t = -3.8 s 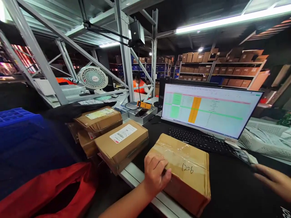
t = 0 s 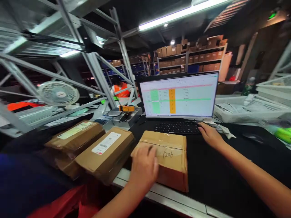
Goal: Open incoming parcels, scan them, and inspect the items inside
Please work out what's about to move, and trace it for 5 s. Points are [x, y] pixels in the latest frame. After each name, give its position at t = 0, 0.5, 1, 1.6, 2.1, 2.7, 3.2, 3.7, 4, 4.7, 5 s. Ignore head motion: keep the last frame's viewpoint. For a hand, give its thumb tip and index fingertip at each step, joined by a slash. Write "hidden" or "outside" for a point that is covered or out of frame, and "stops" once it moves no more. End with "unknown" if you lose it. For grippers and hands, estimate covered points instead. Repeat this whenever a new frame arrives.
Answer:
cardboard box marked 1206: [164, 157] [155, 162] [142, 168] [153, 160] [153, 162] [151, 164] [148, 169] [144, 170] [146, 164] [151, 164] [145, 162]
slim black utility knife: [177, 140] [159, 125] [161, 130] [191, 168] [185, 148] [180, 138] [186, 143] [193, 150] [198, 154] hidden hidden
left hand: [156, 159]/[158, 148] [173, 193]/[181, 189] [112, 178]/[118, 168] [146, 146]/[149, 139] [153, 156]/[151, 152] [156, 153]/[149, 155] [149, 157]/[144, 159] [130, 207]/[137, 185] [134, 208]/[140, 186] [141, 187]/[144, 160] [134, 168]/[133, 143]
right hand: [199, 128]/[197, 129] [162, 127]/[164, 130] [165, 134]/[165, 137] [196, 168]/[189, 165] [195, 147]/[189, 145] [187, 140]/[183, 133] [159, 148]/[153, 141] [157, 152]/[159, 139] [162, 128]/[163, 131] [167, 136]/[166, 136] [158, 146]/[156, 146]

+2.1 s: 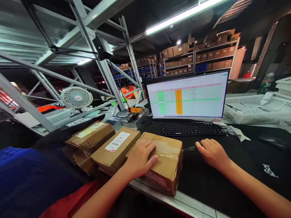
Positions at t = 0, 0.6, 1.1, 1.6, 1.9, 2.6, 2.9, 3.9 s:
cardboard box marked 1206: [159, 160] [157, 163] [154, 167] [151, 168] [152, 163] [158, 163] [151, 161] [151, 165]
slim black utility knife: [191, 148] [186, 138] [192, 144] [200, 150] [205, 155] hidden hidden hidden
left hand: [159, 155]/[157, 151] [162, 152]/[155, 154] [155, 156]/[151, 157] [138, 202]/[144, 182] [141, 203]/[147, 183] [148, 185]/[150, 158] [142, 166]/[140, 142] [138, 156]/[130, 137]
right hand: [201, 148]/[195, 146] [194, 140]/[189, 133] [165, 147]/[159, 141] [163, 152]/[165, 139] [167, 128]/[169, 131] [173, 136]/[172, 136] [164, 146]/[162, 146] [198, 176]/[199, 172]

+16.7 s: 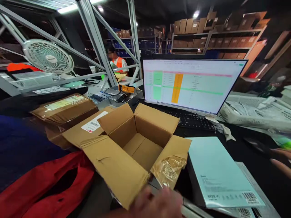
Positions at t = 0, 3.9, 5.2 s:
cardboard box marked 1206: [136, 148] hidden [132, 137]
black computer mouse: [258, 147] [254, 146] [277, 153]

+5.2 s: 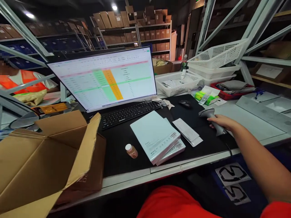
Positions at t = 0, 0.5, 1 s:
gray handheld barcode scanner: hidden [222, 142] [211, 146]

